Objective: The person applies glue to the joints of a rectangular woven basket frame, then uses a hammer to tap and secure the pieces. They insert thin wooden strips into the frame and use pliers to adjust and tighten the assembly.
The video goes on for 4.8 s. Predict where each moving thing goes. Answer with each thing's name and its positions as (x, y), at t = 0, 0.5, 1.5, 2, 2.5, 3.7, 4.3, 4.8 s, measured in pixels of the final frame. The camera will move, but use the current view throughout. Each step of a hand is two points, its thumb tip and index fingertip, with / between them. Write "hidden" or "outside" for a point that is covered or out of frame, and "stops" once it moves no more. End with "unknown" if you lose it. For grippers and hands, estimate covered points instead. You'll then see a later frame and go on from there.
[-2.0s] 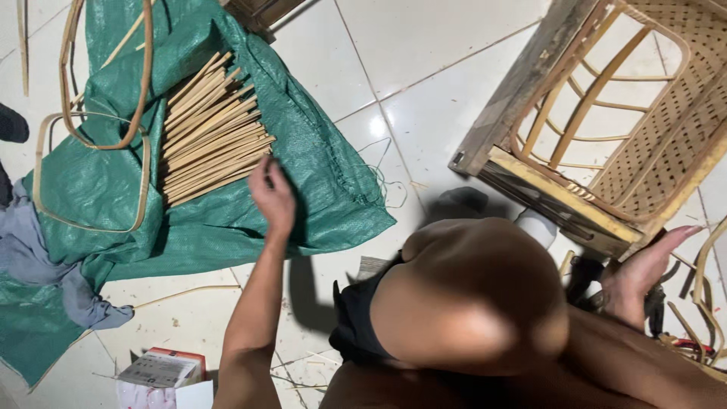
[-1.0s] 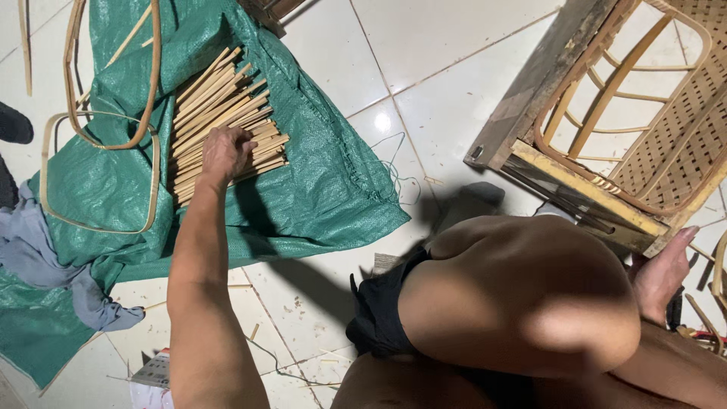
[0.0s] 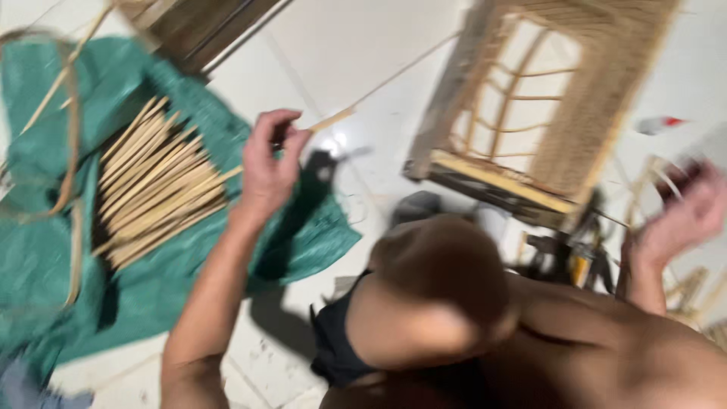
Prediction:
long thin bamboo strip: (233, 174) (533, 167) outside (549, 391) (537, 196) (511, 175) (508, 181) (524, 179)
left hand: (304, 135)/(298, 120) (406, 194)/(413, 186) (665, 51)/(707, 28) (516, 122)/(528, 65) (578, 14)/outside (501, 32)/outside (511, 59)/(535, 21) (499, 160)/(455, 150)
right hand: (693, 173)/(678, 163) outside outside outside outside (629, 80)/(660, 47) (626, 87)/(648, 61) (630, 86)/(663, 55)

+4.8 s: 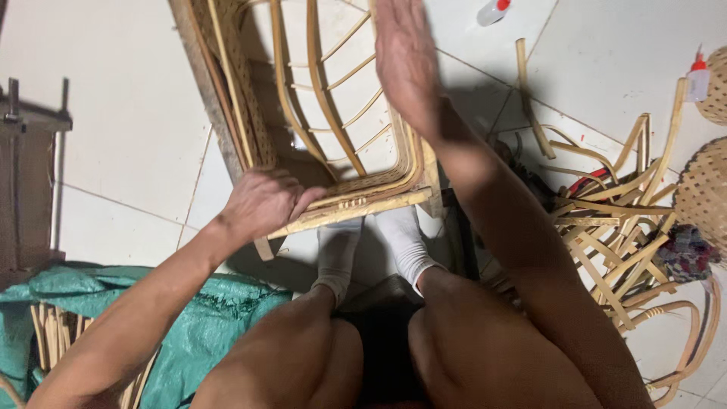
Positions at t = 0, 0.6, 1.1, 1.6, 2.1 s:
long thin bamboo strip: (354, 195) (334, 184) (351, 202) (363, 207) (361, 198)
woven basket in wooden mold frame: (320, 93) (314, 78) (319, 93) (337, 91) (334, 82)
left hand: (322, 194)/(280, 213) (408, 175)/(404, 169) (372, 104)/(405, 73) outside outside
right hand: (385, 23)/outside (379, 18)/outside (388, 32)/outside (385, 54)/outside (401, 9)/outside

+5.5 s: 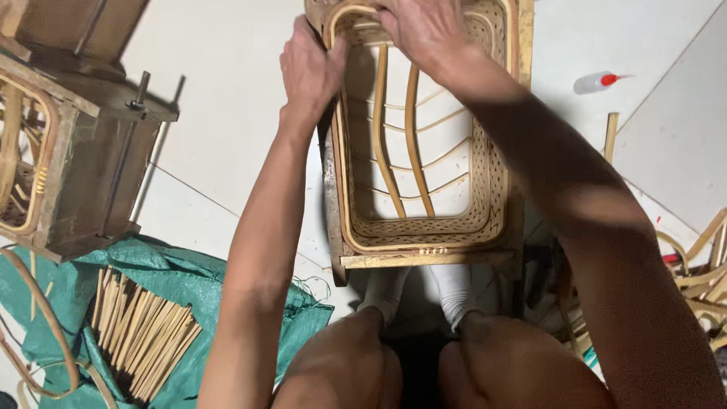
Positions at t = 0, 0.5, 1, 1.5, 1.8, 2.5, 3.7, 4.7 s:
long thin bamboo strip: (420, 245) (420, 245) (422, 246) (414, 239) (422, 236) (425, 245) (402, 229) (400, 219)
woven basket in wooden mold frame: (423, 131) (422, 128) (423, 132) (423, 128) (421, 129) (416, 130) (409, 113) (396, 107)
left hand: (342, 35)/(315, 23) (333, 41)/(306, 19) (335, 38)/(313, 28) (333, 31)/(313, 35) (332, 23)/(315, 31) (329, 49)/(317, 36) (363, 23)/outside outside
right hand: (382, 12)/(384, 3) (358, 10)/outside (343, 48)/(344, 27) (324, 157)/(344, 171) (347, 254)/(356, 218) (460, 1)/outside outside (564, 253)/(570, 253)

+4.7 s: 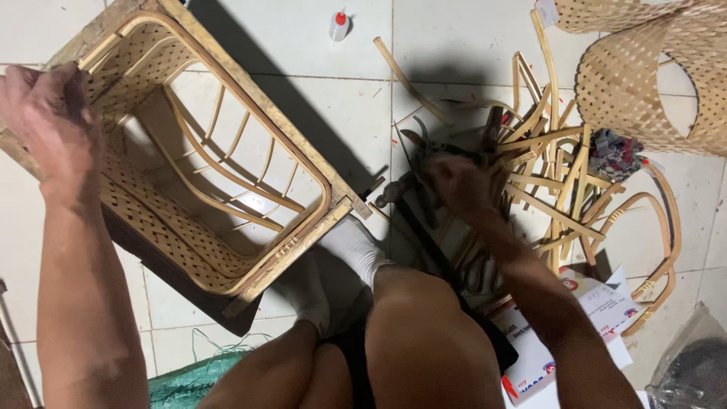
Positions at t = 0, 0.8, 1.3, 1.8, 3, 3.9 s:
woven basket in wooden mold frame: (202, 153) (219, 153) (210, 155) (193, 156) (207, 155) (201, 173)
yellow-handled cutting pliers: hidden hidden (421, 137) (196, 124) (351, 92) hidden
black-handled pruning shears: (432, 148) (432, 148) (421, 91) hidden hidden (385, 112)
dark-bladed knife: (491, 142) (503, 133) (488, 138) stops
short bamboo offcut: hidden hidden hidden hidden (302, 15) (415, 64)
left hand: (72, 95)/(76, 79) (82, 89)/(82, 67) (100, 76)/(92, 55) (96, 75)/(85, 59) (96, 88)/(93, 53) (121, 87)/(98, 82)
right hand: (435, 169)/(442, 166) (437, 188)/(460, 140) (387, 157)/(373, 149) (190, 145)/(186, 125) (322, 109)/(323, 78) (106, 56)/(132, 78)

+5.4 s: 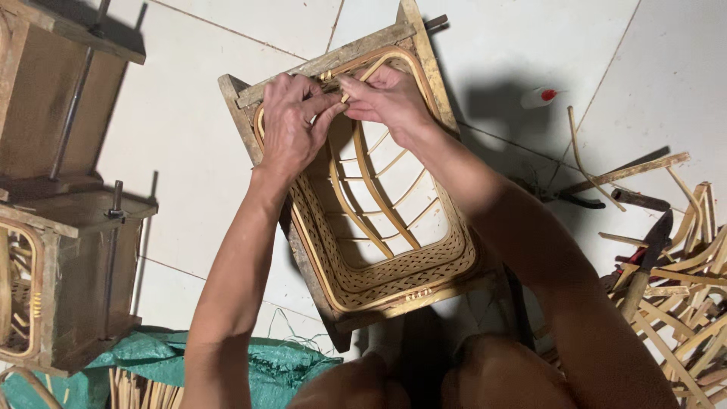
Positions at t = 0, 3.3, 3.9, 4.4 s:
long thin bamboo strip: (409, 289) (420, 301) (423, 275) (424, 262)
woven basket in wooden mold frame: (366, 182) (366, 208) (357, 187) (354, 175)
dark ball-peen hammer: (520, 290) (520, 290) (505, 276) (559, 261)
left hand: (345, 109)/(337, 98) (311, 126)/(303, 122) (311, 117)/(297, 113) (306, 105)/(296, 98)
right hand: (347, 81)/(354, 85) (384, 283)/(422, 286) (496, 292)/(512, 274) (577, 298)/(575, 269)

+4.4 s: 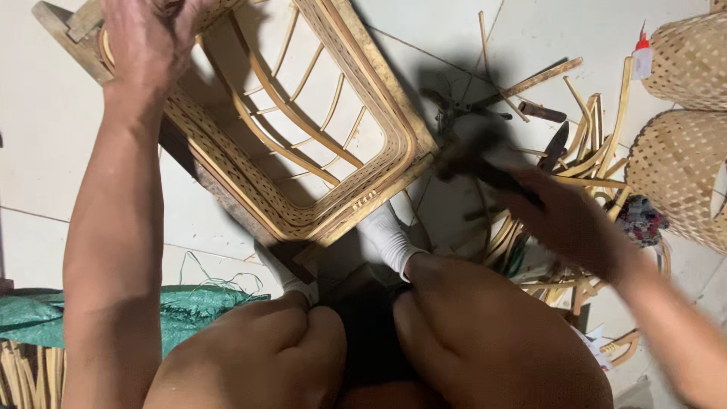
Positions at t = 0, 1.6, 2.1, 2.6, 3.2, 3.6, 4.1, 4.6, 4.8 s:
long thin bamboo strip: (358, 197) hidden (366, 208) (367, 208) (369, 207) (371, 206) (368, 210) (407, 208) (378, 207)
woven basket in wooden mold frame: (270, 105) hidden (293, 117) (282, 114) (267, 111) (283, 114) (281, 130) (335, 109) (283, 115)
dark ball-peen hammer: (483, 168) (329, 249) (381, 272) (446, 218) (483, 180) (477, 158) (517, 246) (473, 260) (473, 260)
right hand: (500, 202)/(499, 178) (368, 249)/(362, 229) (412, 270)/(403, 242) (456, 220)/(456, 194) (476, 184)/(477, 165) (466, 169)/(470, 147) (495, 230)/(499, 218) (471, 232)/(471, 225) (492, 197)/(491, 190)

